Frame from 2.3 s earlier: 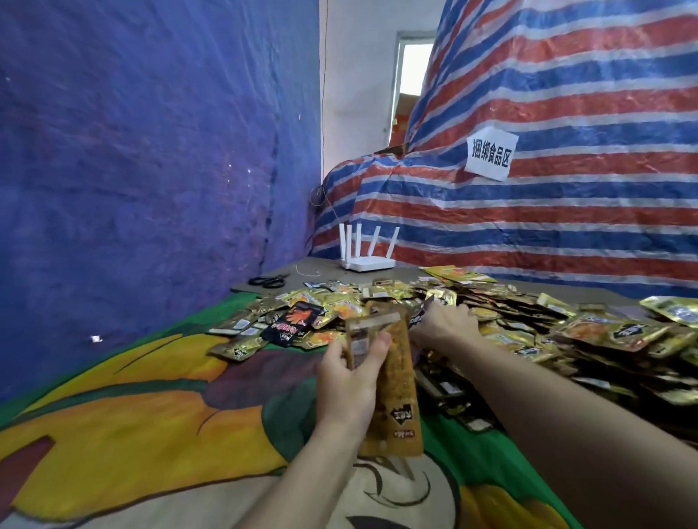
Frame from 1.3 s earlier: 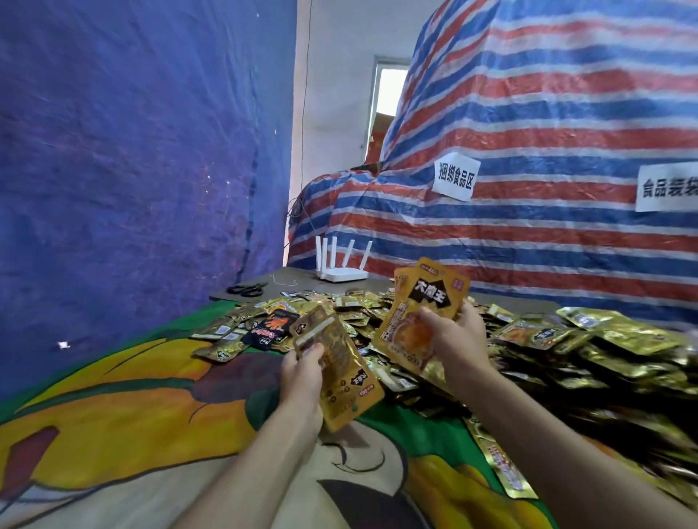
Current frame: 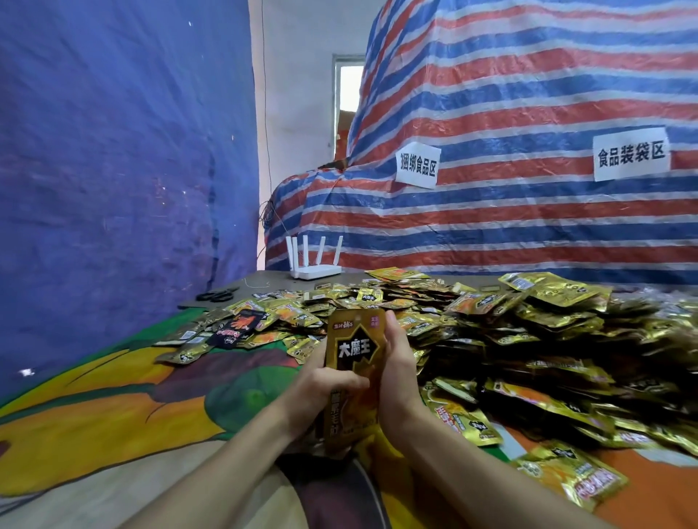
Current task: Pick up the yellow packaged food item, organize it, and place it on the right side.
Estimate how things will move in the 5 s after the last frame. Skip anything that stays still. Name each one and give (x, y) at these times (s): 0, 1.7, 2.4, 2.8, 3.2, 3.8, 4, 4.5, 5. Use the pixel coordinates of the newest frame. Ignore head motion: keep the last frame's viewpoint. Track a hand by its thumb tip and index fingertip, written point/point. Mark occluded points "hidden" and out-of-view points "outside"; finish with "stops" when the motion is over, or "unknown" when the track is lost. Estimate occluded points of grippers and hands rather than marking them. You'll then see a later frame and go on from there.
stack of yellow snack packets: (353, 376) (467, 407) (424, 374) (432, 383) (417, 380) (405, 379) (414, 386) (363, 349) (389, 347)
left hand: (368, 385)/(380, 359) (465, 428)/(503, 391) (445, 370)/(455, 355) (457, 378)/(459, 353) (441, 373)/(446, 368) (428, 364)/(442, 343) (435, 381)/(453, 372) (380, 333)/(395, 339) (402, 327)/(421, 346)
right hand: (389, 314)/(346, 326) outside (686, 353)/(671, 340) (575, 345)/(574, 331) (448, 340)/(446, 329) (507, 333)/(510, 335) (492, 336)/(467, 302) (417, 384)/(420, 336) (391, 396)/(421, 332)

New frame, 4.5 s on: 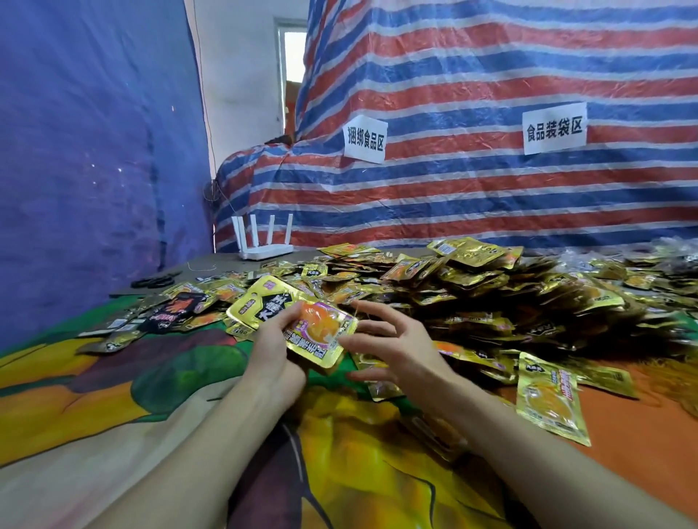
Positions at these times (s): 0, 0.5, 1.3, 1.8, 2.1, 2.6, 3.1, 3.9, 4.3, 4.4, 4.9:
stack of yellow snack packets: (294, 320) (316, 315) (335, 330) (379, 233) hidden hidden hidden hidden hidden hidden hidden
stack of yellow snack packets: hidden hidden hidden hidden hidden hidden hidden (242, 290) (220, 270) (220, 276) (246, 336)
left hand: (310, 303)/(326, 308) (328, 295)/(349, 312) (351, 309)/(362, 321) (299, 305)/(314, 316) (299, 312)/(310, 317) (280, 292)/(285, 292) (209, 315)/(218, 295) (230, 288)/(241, 277) (205, 255)/(197, 254) (203, 256)/(188, 254) (224, 305)/(211, 302)
right hand: (337, 346)/(346, 302) (316, 360)/(346, 298) (338, 329)/(350, 313) (382, 236)/(387, 217) (400, 258)/(408, 246) (334, 266)/(348, 267) (288, 302)/(300, 285) (291, 284)/(292, 281) (280, 267)/(280, 263) (284, 255)/(287, 252) (329, 250)/(324, 250)

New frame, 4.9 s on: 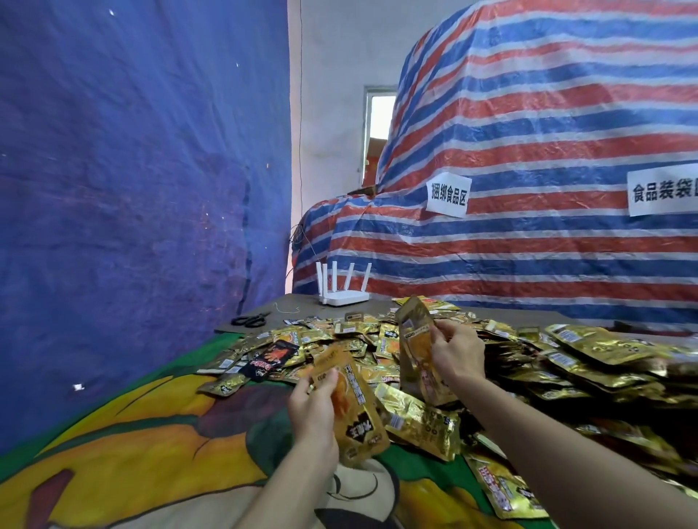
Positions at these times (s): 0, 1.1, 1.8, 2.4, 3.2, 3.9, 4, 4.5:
stack of yellow snack packets: (349, 404) (378, 422) (412, 424) (411, 438) (458, 440) (458, 439) (456, 441) (410, 432)
left hand: (332, 369)/(317, 362) (371, 385)/(369, 372) (430, 418)/(417, 390) (432, 448)/(433, 431) (487, 458)/(493, 444) (479, 457)/(490, 436) (474, 454)/(491, 429) (436, 430)/(424, 411)
right hand: (433, 322)/(427, 321) (440, 405)/(412, 420) (410, 413)/(404, 396) (425, 413)/(406, 415) (631, 428)/(643, 448) outside outside/(689, 465) (444, 391)/(439, 395)

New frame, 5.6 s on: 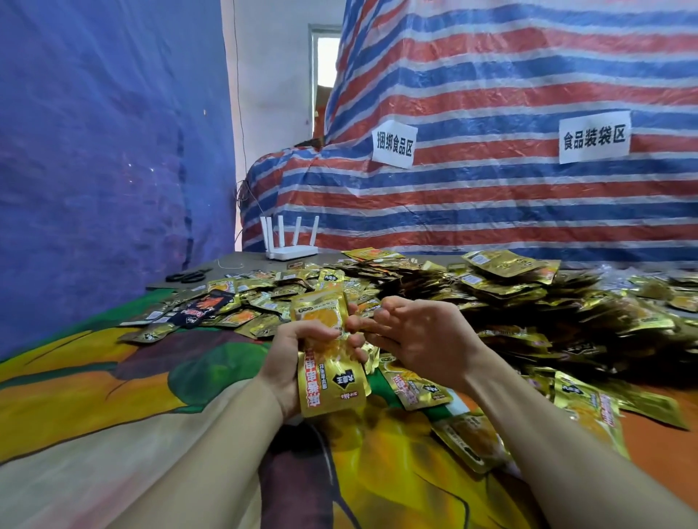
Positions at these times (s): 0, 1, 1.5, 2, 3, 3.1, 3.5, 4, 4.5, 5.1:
stack of yellow snack packets: (326, 351) (305, 319) (330, 321) (327, 325) (443, 270) (434, 268) hidden hidden hidden hidden
stack of yellow snack packets: hidden hidden hidden hidden hidden hidden hidden (338, 303) (336, 273) (370, 270)
left hand: (351, 336)/(364, 312) (314, 306)/(323, 304) (344, 313)/(345, 314) (341, 316)/(344, 320) (300, 322)/(313, 326) (294, 321)/(309, 325) (294, 276)/(301, 281) (298, 334)/(312, 302) (290, 335)/(301, 314) (244, 315)/(245, 299)
right hand: (389, 316)/(389, 315) (330, 335)/(344, 307) (335, 335)/(351, 302) (326, 343)/(343, 313) (419, 299)/(433, 293) (408, 292)/(423, 280) (349, 298)/(355, 278) (328, 315)/(344, 306) (335, 279)/(341, 276) (370, 278)/(367, 276)

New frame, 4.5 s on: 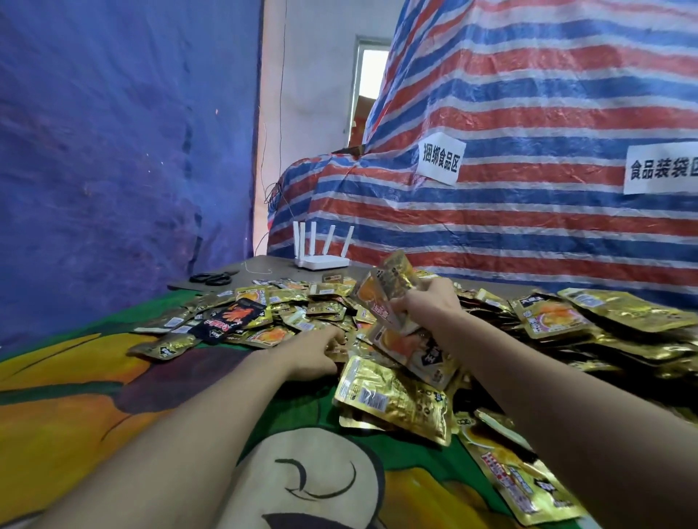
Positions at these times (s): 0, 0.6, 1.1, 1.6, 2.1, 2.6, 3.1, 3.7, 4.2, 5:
stack of yellow snack packets: (395, 297) (448, 300) (487, 355) (420, 413) (429, 428) (421, 424) (383, 415) (483, 411) (485, 415) (446, 432)
left hand: (332, 367)/(345, 340) (282, 338)/(285, 318) (356, 387)/(346, 353) (398, 435)/(413, 397) (392, 349)/(413, 377) (447, 359)/(454, 381) (425, 425)/(410, 396) (494, 462)/(511, 425) (498, 467)/(511, 429) (481, 461)/(512, 426)
right hand: (393, 304)/(400, 300) (447, 309)/(443, 307) (466, 374)/(457, 368) (414, 437)/(399, 407) (434, 458)/(405, 395) (435, 429)/(414, 374) (422, 429)/(409, 403) outside outside (609, 418)/(602, 412)

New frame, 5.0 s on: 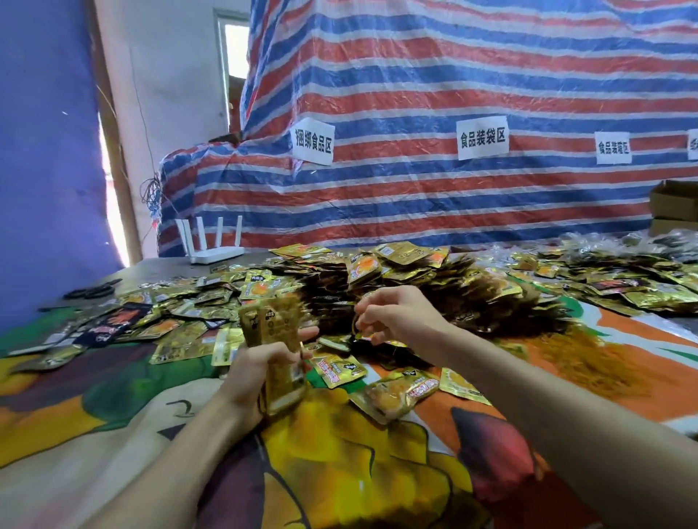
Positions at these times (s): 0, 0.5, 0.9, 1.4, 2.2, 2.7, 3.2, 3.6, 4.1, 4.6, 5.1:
stack of yellow snack packets: (275, 351) (251, 353) (258, 354) (247, 346) (208, 337) (212, 325) (242, 318) (250, 343) (307, 284) hidden hidden
left hand: (296, 361)/(317, 337) (271, 354)/(274, 347) (278, 359)/(282, 357) (262, 344)/(281, 329) (219, 325)/(230, 323) (230, 315)/(246, 314) (261, 321)/(281, 317) (263, 333)/(284, 321) (199, 329)/(220, 333) (217, 278)/(221, 275) (151, 349)/(142, 323)
right hand: (363, 317)/(357, 315) (271, 335)/(269, 324) (284, 339)/(285, 330) (302, 325)/(300, 327) (255, 357)/(259, 318) (234, 364)/(245, 315) (239, 351)/(259, 300) (256, 344)/(258, 338) (319, 276)/(323, 282) (270, 289)/(281, 281) (194, 324)/(212, 288)

